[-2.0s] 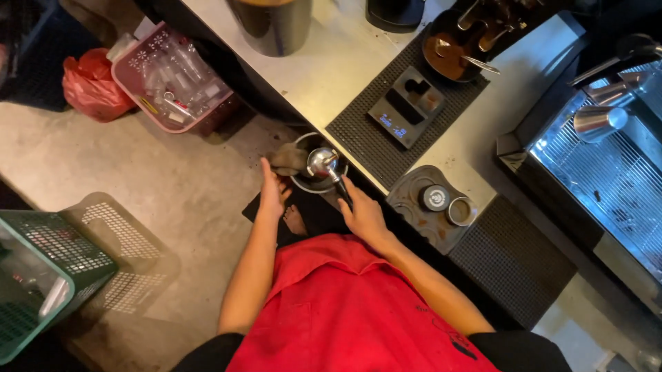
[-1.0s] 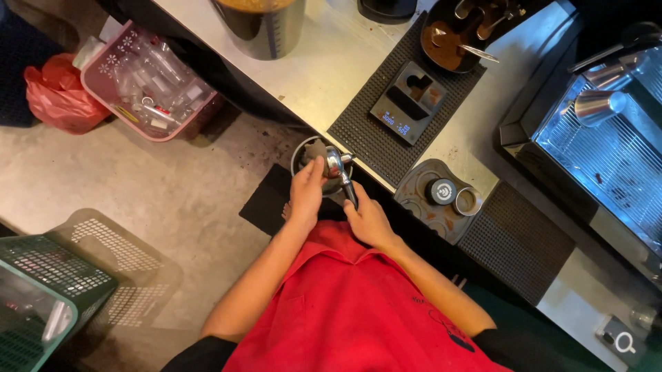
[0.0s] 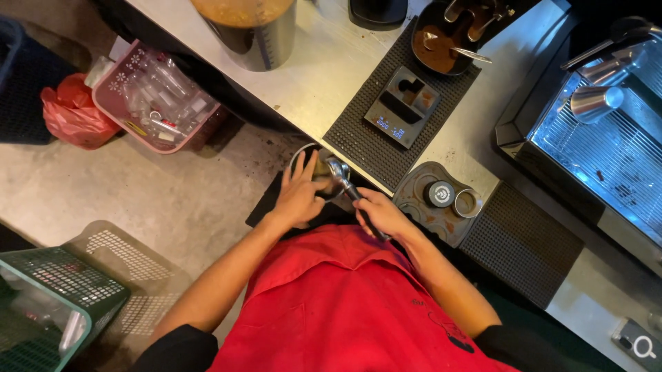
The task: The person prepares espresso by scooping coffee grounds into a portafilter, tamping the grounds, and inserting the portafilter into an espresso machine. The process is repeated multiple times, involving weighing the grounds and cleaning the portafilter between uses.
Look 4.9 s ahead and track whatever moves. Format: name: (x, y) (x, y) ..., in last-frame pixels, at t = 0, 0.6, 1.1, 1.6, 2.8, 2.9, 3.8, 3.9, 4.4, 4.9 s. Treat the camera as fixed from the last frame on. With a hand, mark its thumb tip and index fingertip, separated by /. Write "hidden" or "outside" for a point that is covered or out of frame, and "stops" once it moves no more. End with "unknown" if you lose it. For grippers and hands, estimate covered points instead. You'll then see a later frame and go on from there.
steel portafilter with black handle: (344, 180) (334, 172) (339, 178) (490, 249) (436, 83) stops
brown cleaning cloth: (321, 170) (305, 181) (295, 175) (305, 169) stops
metal dosing ring: (467, 203) (467, 203) (467, 203) (477, 207) (419, 78) (420, 78) (421, 72) stops
left hand: (317, 202)/(330, 185) (307, 170)/(309, 170) (264, 165)/(245, 157) (465, 225)/(496, 199) (388, 109)/(407, 55) (389, 108)/(408, 60) (371, 94)/(364, 55) (365, 94)/(360, 61) stops
right hand: (355, 204)/(345, 202) (345, 207)/(348, 178) (343, 211)/(346, 192) (480, 266)/(483, 266) (438, 95)/(446, 91) (436, 96)/(445, 92) (396, 163)/(408, 135) (413, 145)/(425, 124) (474, 41)/(472, 42) (479, 59)/(478, 51)

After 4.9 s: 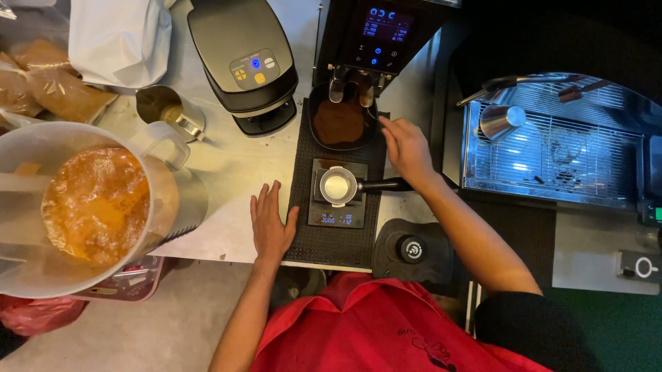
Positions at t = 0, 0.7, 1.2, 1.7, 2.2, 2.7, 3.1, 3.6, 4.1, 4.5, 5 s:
metal spoon: (374, 117) (377, 114) (367, 133) (380, 150) (389, 145) (363, 126) (374, 126) (371, 129) (367, 184) (378, 116) (375, 112)
right hand: (384, 131)/(379, 122) (393, 120)/(388, 113) (387, 133)/(380, 129) (421, 146)/(411, 142) (421, 166)/(413, 157) (387, 131)/(374, 125) (403, 131)/(390, 127) (400, 132)/(388, 127) (408, 199)/(392, 188) (400, 134)/(388, 121) (398, 126)/(384, 115)

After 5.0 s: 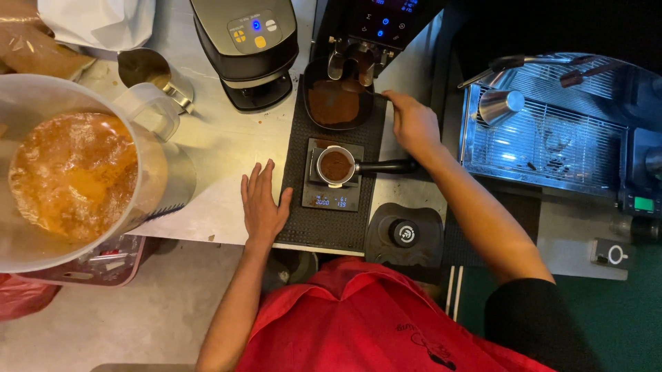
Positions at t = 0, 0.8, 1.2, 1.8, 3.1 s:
metal spoon: (372, 93) (371, 135) (386, 134) (368, 111) (377, 118)
right hand: (396, 107)/(382, 96) (420, 134)/(403, 130) (431, 157)/(414, 143) (403, 115)/(388, 111) (416, 123)/(401, 119)

